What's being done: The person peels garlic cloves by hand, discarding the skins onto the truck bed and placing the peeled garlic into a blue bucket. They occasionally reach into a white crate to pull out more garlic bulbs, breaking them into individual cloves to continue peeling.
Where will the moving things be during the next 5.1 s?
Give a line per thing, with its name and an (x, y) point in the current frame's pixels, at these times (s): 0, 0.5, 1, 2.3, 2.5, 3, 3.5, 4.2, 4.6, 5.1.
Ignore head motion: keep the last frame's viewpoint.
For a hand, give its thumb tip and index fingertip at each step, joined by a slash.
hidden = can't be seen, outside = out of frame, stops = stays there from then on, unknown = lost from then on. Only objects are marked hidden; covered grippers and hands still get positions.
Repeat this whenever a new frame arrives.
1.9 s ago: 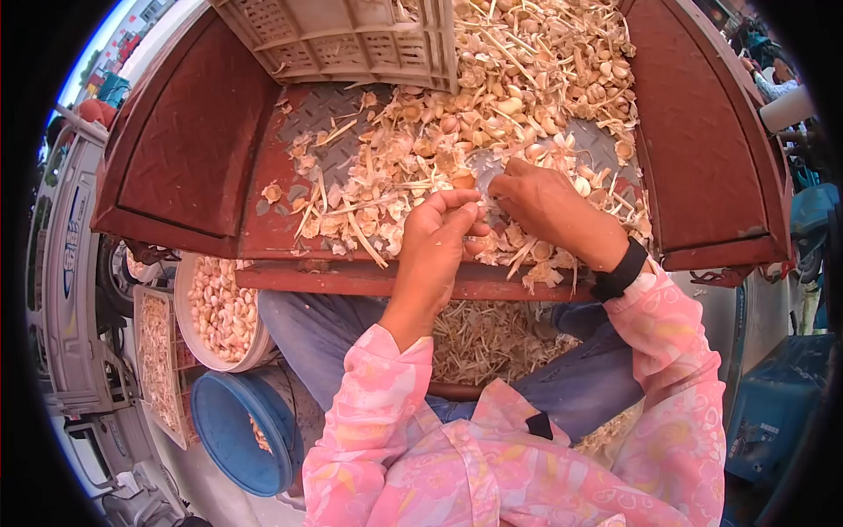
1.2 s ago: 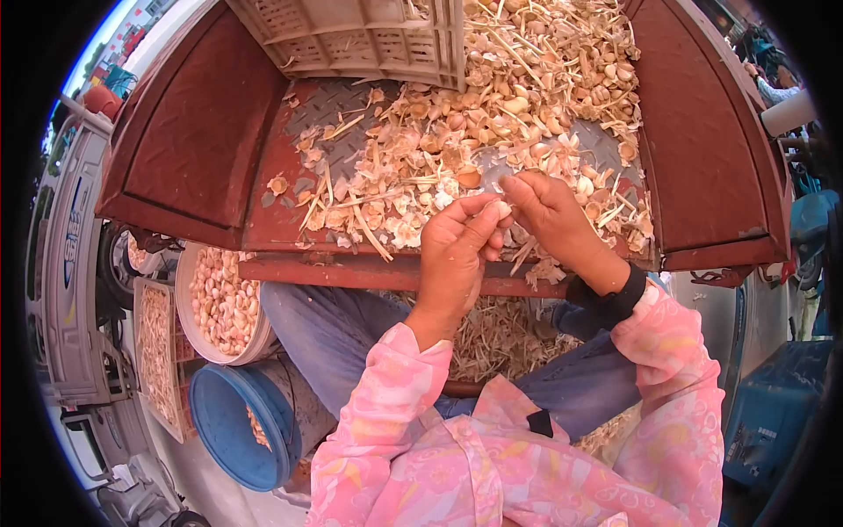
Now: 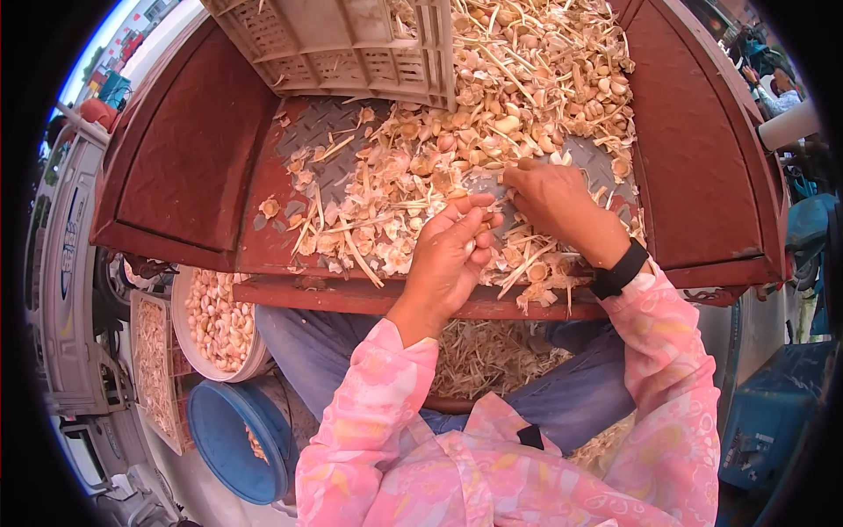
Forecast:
pale yellow garlic clove: hidden hidden hidden hidden (498, 125) (477, 225) (483, 244) (487, 256) (496, 256) (508, 249)
left hand: (475, 208)/(488, 196) (510, 219)/(506, 218) (479, 219)/(490, 230) (437, 234)/(437, 224) (451, 232)/(452, 220) (457, 208)/(479, 203) (494, 246)/(497, 241) (468, 242)/(488, 230) (478, 245)/(495, 233) (494, 254)/(500, 244)
right hand: (519, 195)/(513, 180) (517, 223)/(508, 201) (503, 231)/(499, 219) (473, 157)/(469, 147) (482, 171)/(485, 159) (490, 220)/(488, 214) (497, 246)/(503, 234) (508, 266)/(503, 246) (509, 265)/(505, 247) (523, 253)/(518, 240)

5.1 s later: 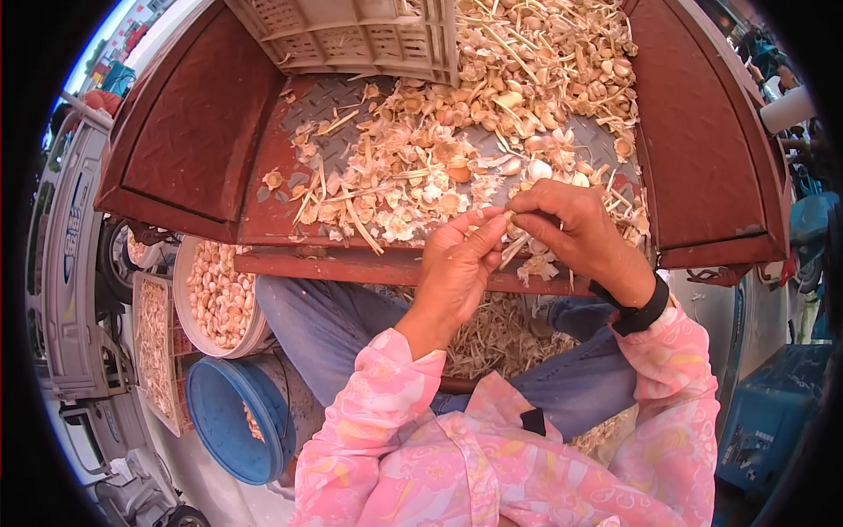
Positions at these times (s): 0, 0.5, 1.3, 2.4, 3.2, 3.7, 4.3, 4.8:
pale yellow garlic clove: (508, 215) (504, 282) hidden hidden hidden hidden hidden hidden
white garlic clove: hidden hidden hidden hidden hidden (594, 198) (591, 195) (580, 183)
left hand: (494, 219)/(500, 211) (500, 281)/(500, 277) (265, 298)/(269, 273) (233, 406)/(229, 404) (569, 197)/(557, 183) (539, 210)/(550, 194) outside (567, 231)/(576, 236)
right hand: (523, 219)/(518, 205) (514, 281)/(527, 274) (536, 177)/(539, 184) (575, 203)/(577, 196) (590, 174)/(587, 166) (614, 185)/(610, 177) (603, 200)/(605, 192) (590, 183)/(584, 175)

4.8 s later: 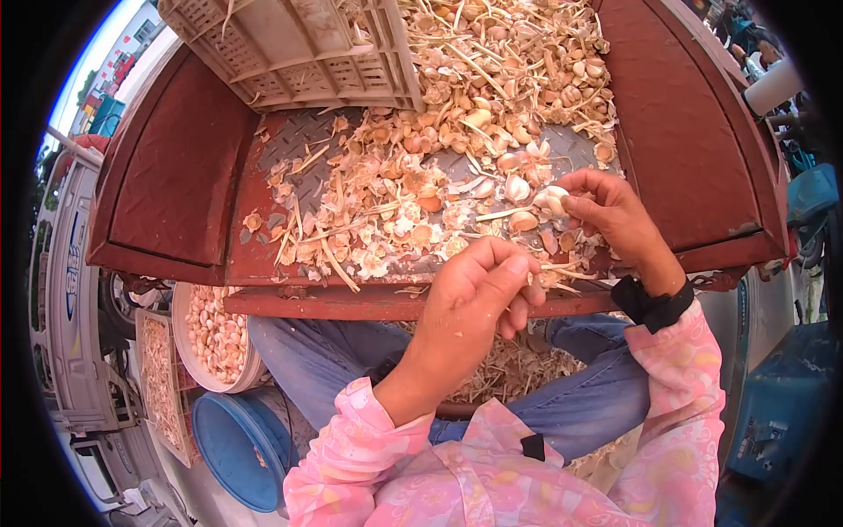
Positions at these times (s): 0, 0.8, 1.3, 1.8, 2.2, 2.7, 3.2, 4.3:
white garlic clove: (555, 200) (509, 233) (506, 232) hidden hidden hidden hidden hidden
slender pink garlic clove: (549, 241) (549, 241) (549, 241) (549, 241) (549, 241) (582, 271) hidden hidden
tan garlic clove: (523, 221) (523, 221) (523, 221) (523, 221) (523, 221) (501, 236) (478, 252) (494, 244)
left hand: (527, 265)/(542, 266) (492, 229)/(508, 238) (486, 223)/(498, 231) (214, 280)/(229, 275) (232, 287)/(232, 271) (519, 230)/(525, 224) (482, 266)/(474, 242) (485, 241)/(489, 231)
right hand: (564, 199)/(558, 190) (520, 233)/(514, 228) (513, 241)/(518, 238) (575, 203)/(580, 194) (550, 201)/(544, 186) (600, 271)/(580, 261) outside (512, 246)/(522, 245)

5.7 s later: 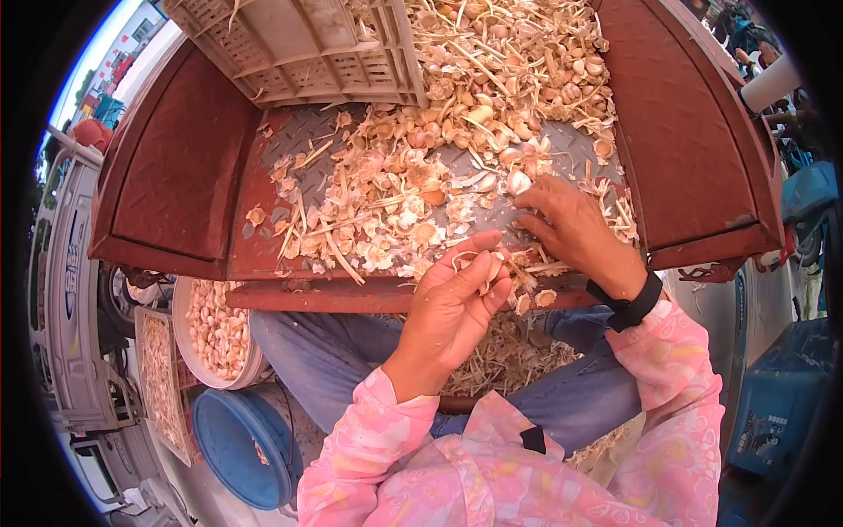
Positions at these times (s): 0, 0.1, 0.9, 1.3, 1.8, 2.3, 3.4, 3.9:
tan garlic clove: (493, 266) (488, 257) (501, 265) (492, 265) (496, 265) (451, 276) hidden hidden
left hand: (477, 253)/(488, 235) (474, 250)/(483, 232) (493, 258)/(495, 243) (482, 257)/(493, 245) (499, 260)/(506, 252) (434, 269)/(449, 247) (482, 203)/(481, 191) (522, 210)/(524, 175)
right hand: (530, 214)/(527, 204) (521, 219)/(519, 210) (515, 254)/(525, 243) (516, 269)/(513, 256) (520, 281)/(523, 274) (553, 204)/(555, 202) (519, 201)/(504, 198) (702, 526)/outside

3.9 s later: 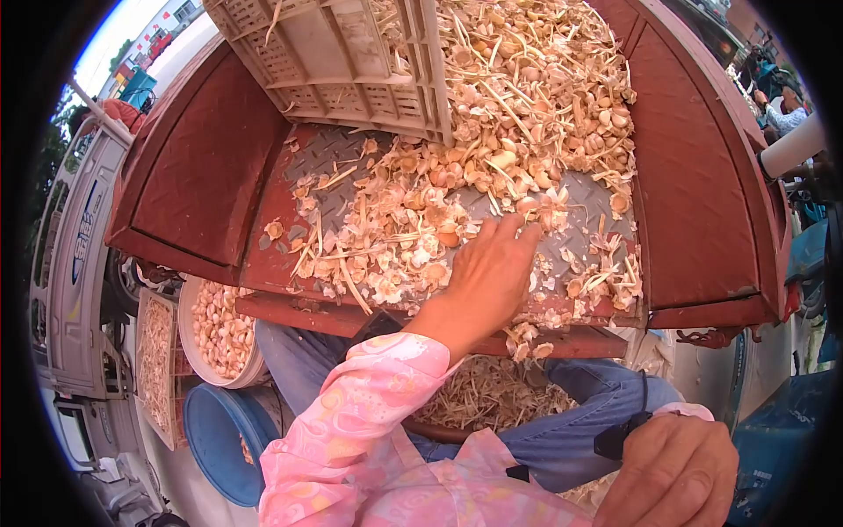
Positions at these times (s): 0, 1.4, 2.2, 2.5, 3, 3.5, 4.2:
garlic piece with ragged skin: hidden (513, 254) (429, 275) (317, 334) (203, 493) hidden hidden
left hand: (531, 264)/(537, 230) (517, 254)/(527, 241) (419, 269)/(447, 267) (304, 319)/(320, 332) (196, 494)/(208, 495) (173, 443)/(170, 437) (452, 283)/(432, 210)
right hand: outside (528, 265)/(524, 274) (563, 237)/(563, 239) (539, 285)/(556, 285) (187, 360)/(172, 317) (501, 124)/(514, 94) (528, 122)/(535, 128)

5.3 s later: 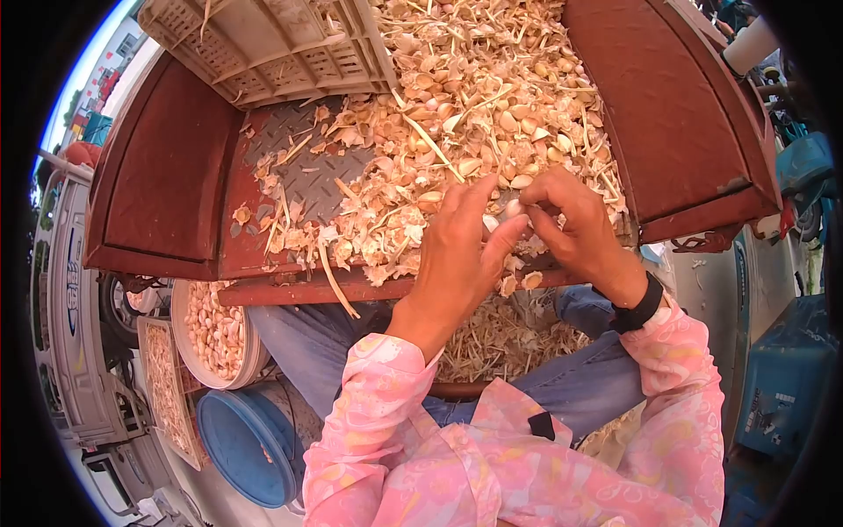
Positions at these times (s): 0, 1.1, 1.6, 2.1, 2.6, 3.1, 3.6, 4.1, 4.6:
small white garlic bulb: (515, 211) (493, 210) (496, 223) (497, 207) (508, 199) (492, 225) (479, 229) hidden hidden
left hand: (518, 225)/(502, 191) (487, 222)/(482, 203) (505, 237)/(496, 225) (504, 228)/(488, 206) (509, 219)/(502, 203) (495, 221)/(496, 201) (489, 225)/(493, 232) (176, 296)/(179, 289) (394, 231)/(396, 203)
right hand: (538, 209)/(534, 201) (509, 203)/(498, 207) (505, 227)/(502, 219) (510, 202)/(510, 211) (523, 193)/(516, 206) (502, 224)/(506, 225) (502, 239)/(504, 238) (497, 240)/(501, 232) (475, 221)/(465, 207)

